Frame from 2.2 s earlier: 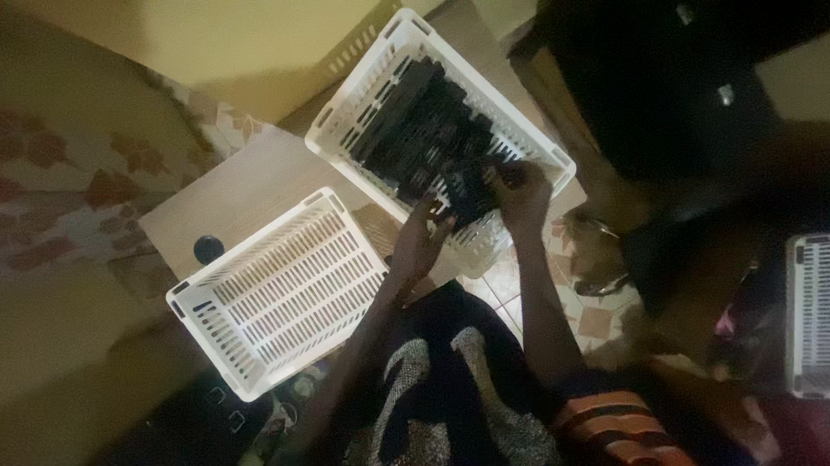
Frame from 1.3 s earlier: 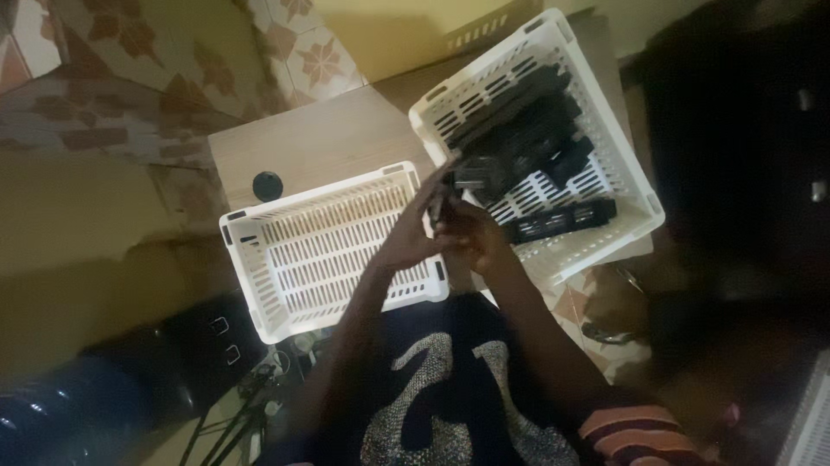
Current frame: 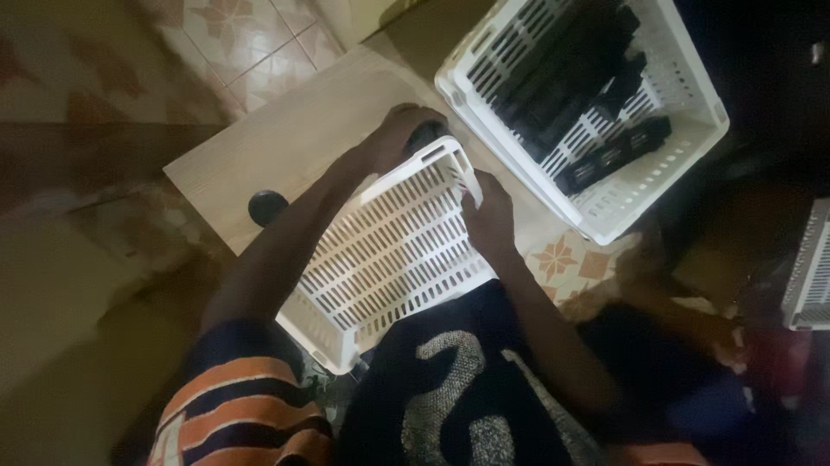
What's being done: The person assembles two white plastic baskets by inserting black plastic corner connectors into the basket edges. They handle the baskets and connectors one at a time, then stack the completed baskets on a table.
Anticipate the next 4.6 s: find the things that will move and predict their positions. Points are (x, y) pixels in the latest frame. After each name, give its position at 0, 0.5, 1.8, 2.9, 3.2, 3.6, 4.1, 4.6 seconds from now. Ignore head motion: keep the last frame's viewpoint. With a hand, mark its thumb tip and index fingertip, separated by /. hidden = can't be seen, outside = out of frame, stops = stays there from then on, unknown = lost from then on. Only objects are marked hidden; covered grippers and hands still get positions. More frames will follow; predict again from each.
white slotted plastic basket: (386, 252) (389, 251) (380, 262) (374, 272) stops
short black plastic connector: (425, 135) hidden hidden hidden (467, 175) (467, 175) (467, 175) hidden
short black plastic connector: (622, 83) (622, 83) (622, 83) (622, 83) (622, 83) (603, 131) (595, 168) (435, 282)
left hand: (437, 160)/(444, 125) (440, 160)/(446, 151) (414, 179)/(427, 142) (552, 164)/(567, 136) (581, 119)/(570, 92) (565, 128)/(560, 119) (545, 153)/(544, 154) (419, 275)/(405, 250)
right hand: (466, 193)/(468, 174) (466, 193)/(466, 176) (463, 198)/(470, 174) (581, 170)/(581, 155) (592, 165)/(591, 152) (594, 155)/(605, 141) (566, 175)/(589, 150) (445, 280)/(442, 248)

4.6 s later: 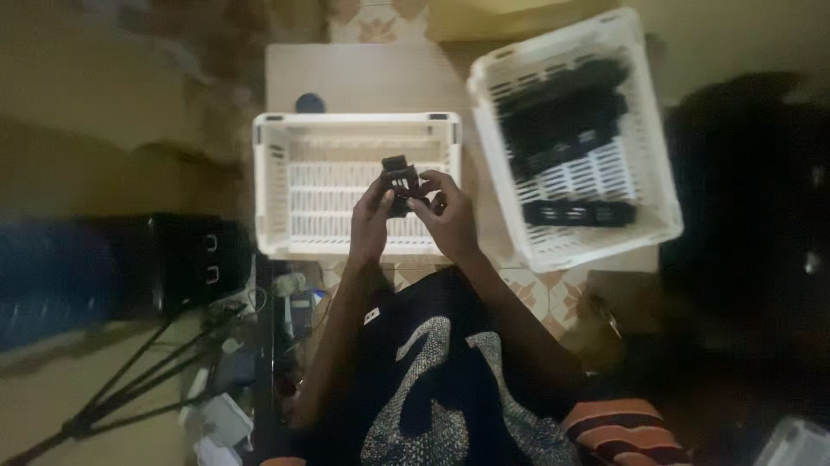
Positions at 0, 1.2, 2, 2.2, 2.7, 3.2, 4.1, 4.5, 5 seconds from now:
white slotted plastic basket: (358, 185) (351, 177) (345, 175) (347, 175) (345, 178) (355, 180) (340, 194) stops
short black plastic connector: (401, 185) (237, 234) hidden hidden hidden hidden hidden hidden hidden
long black slotted connector: (580, 214) (580, 214) (580, 214) (580, 214) (580, 214) (580, 214) (580, 214) (575, 212) (563, 184)
left hand: (392, 191)/(393, 169) (259, 242)/(246, 213) (257, 229)/(254, 210) (260, 230)/(261, 213) (258, 224)/(254, 196) (279, 225)/(266, 191) (478, 227)/(486, 213) (560, 224)/(580, 195) (560, 211)/(551, 212)
right hand: (411, 204)/(422, 177) (266, 256)/(279, 250) (258, 255)/(268, 237) (259, 254)/(267, 238) (254, 256)/(263, 235) (265, 256)/(266, 234) (518, 209)/(536, 199) (600, 223)/(610, 215) (621, 219)/(640, 210)

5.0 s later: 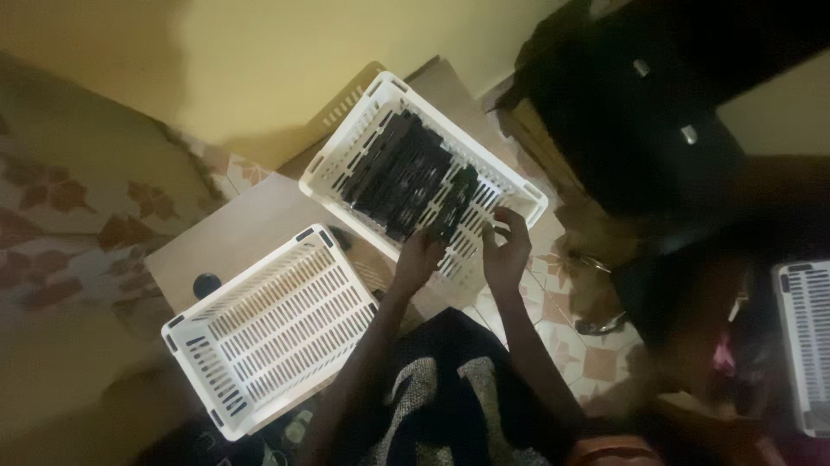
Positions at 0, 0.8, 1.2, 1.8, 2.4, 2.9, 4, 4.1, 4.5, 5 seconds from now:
long black slotted connector: (453, 207) (416, 233) (326, 270) (221, 349) (148, 453) (153, 439) (167, 459) (172, 458) (175, 444) (181, 434)
left hand: (444, 242)/(442, 243) (399, 275)/(385, 248) (313, 326)/(304, 314) (233, 402)/(221, 376) (185, 437)/(171, 434) (192, 418)/(178, 414) (204, 429)/(201, 424) (203, 438)/(213, 422) (179, 432)/(202, 410) (156, 450)/(113, 426)
right hand: (487, 223)/(496, 209) (410, 226)/(398, 220) (296, 293)/(289, 266) (140, 410)/(153, 377) outside outside outside outside outside (237, 341)/(235, 331)

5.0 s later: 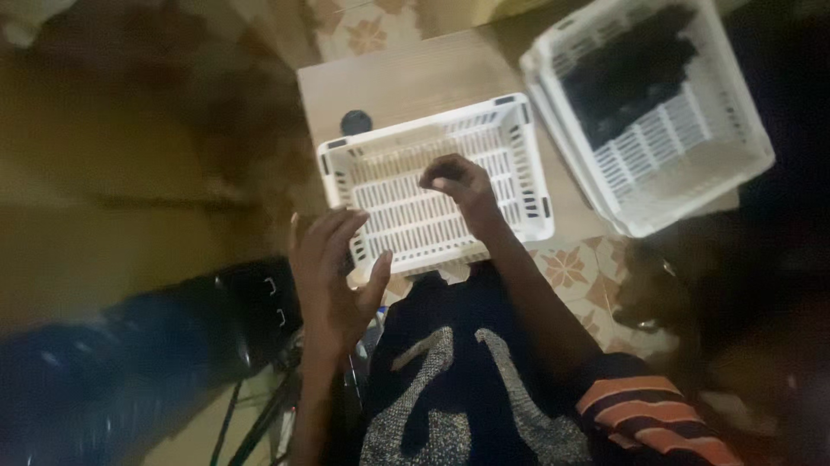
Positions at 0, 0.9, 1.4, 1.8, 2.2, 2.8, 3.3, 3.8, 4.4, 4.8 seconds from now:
long black slotted connector: (324, 281) (357, 295) stops
long black slotted connector: hidden (624, 69) (593, 86) (598, 102) (509, 122) (311, 177) (310, 168) (322, 190) (316, 200) (317, 198)
long black slotted connector: hidden (665, 86) (692, 79) (697, 87) (575, 107) (337, 150) (322, 148) (331, 164) (325, 174) (323, 172)
left hand: (387, 258)/(363, 215) (632, 149)/(635, 118) (627, 90)/(612, 88) (617, 110)/(623, 91) (523, 149)/(513, 113) (331, 178)/(319, 157) (328, 183)/(303, 155) (325, 182)/(314, 163) (314, 179)/(318, 166) (309, 183)/(321, 170)
right hand: (436, 182)/(432, 172) (623, 91)/(615, 96) (635, 128)/(630, 116) (626, 123)/(639, 103) (529, 134)/(531, 119) (351, 167)/(331, 137) (344, 157)/(347, 150) (344, 170)/(339, 164) (344, 176)/(332, 174) (343, 175)/(335, 174)

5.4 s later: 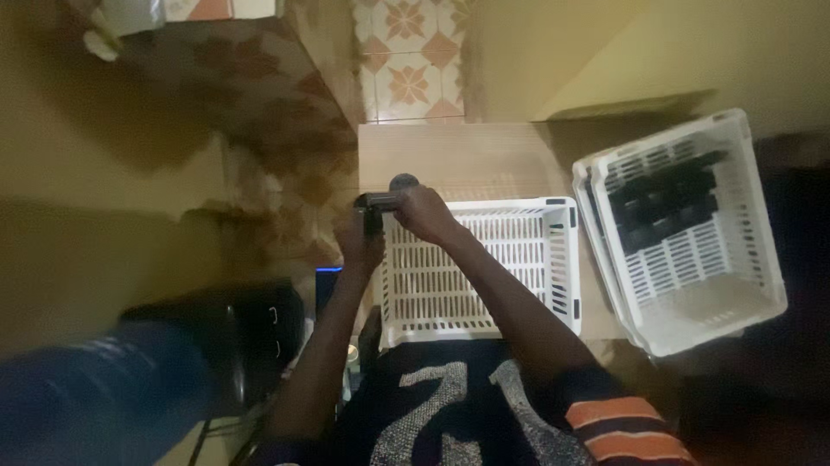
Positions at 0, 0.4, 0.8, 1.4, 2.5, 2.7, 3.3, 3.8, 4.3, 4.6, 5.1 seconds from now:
long black slotted connector: (370, 217) (372, 225) (377, 210) (353, 189) stops
long black slotted connector: (383, 201) (383, 207) (393, 192) (373, 171) stops
long black slotted connector: (670, 225) (670, 225) (670, 225) (670, 225) (694, 227) (676, 240) (652, 248) (614, 305) (607, 318) (603, 312) (591, 308)
left hand: (378, 211)/(373, 207) (376, 212)/(376, 208) (399, 222)/(388, 201) (455, 241)/(397, 201) (659, 231)/(650, 217) (654, 235)/(647, 227) (601, 269)/(606, 258) (562, 311)/(588, 293) (553, 307)/(582, 296) (553, 300)/(579, 289) (568, 324)/(579, 287)
right hand: (398, 210)/(399, 205) (403, 214)/(403, 214) (413, 202)/(410, 197) (543, 241)/(545, 227) (678, 231)/(673, 247) (665, 244)/(658, 254) (658, 262)/(658, 263) (619, 306)/(631, 297) (609, 320)/(622, 312) (608, 312)/(620, 302) (587, 301)/(598, 292)

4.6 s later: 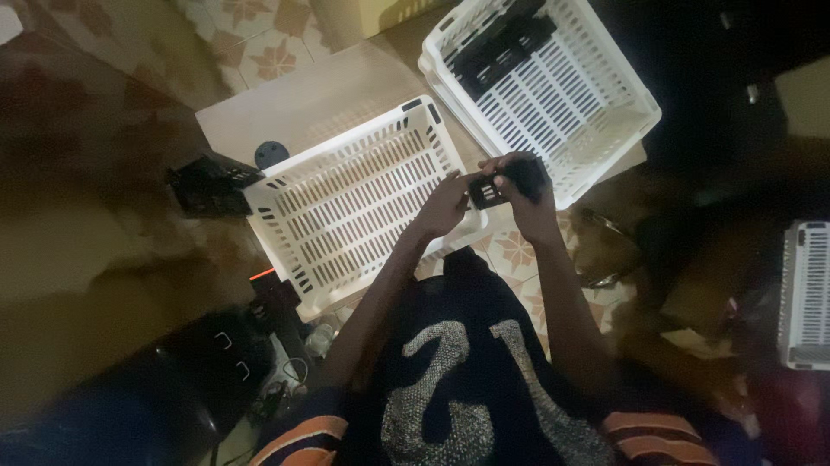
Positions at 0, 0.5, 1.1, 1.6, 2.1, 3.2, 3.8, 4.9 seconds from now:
long black slotted connector: (506, 184) (494, 186) (481, 212) (485, 194) (477, 179) (448, 203) stops
long black slotted connector: (493, 35) (493, 35) (493, 35) (493, 35) (493, 35) (451, 70) (368, 77) (397, 85)
long black slotted connector: (508, 58) (508, 58) (508, 58) (508, 58) (508, 58) (477, 82) (405, 82) (412, 94)
left hand: (467, 197)/(483, 174) (485, 211)/(480, 173) (477, 203)/(477, 180) (486, 201)/(483, 167) (464, 139)/(471, 137) (459, 73)/(453, 75) (358, 112)/(346, 85) (369, 89)/(377, 78)
right hand: (496, 181)/(501, 166) (475, 181)/(480, 168) (462, 196)/(464, 188) (468, 180)/(470, 173) (492, 206)/(477, 136) (482, 79)/(482, 84) (403, 115)/(402, 115) (392, 111)/(378, 97)

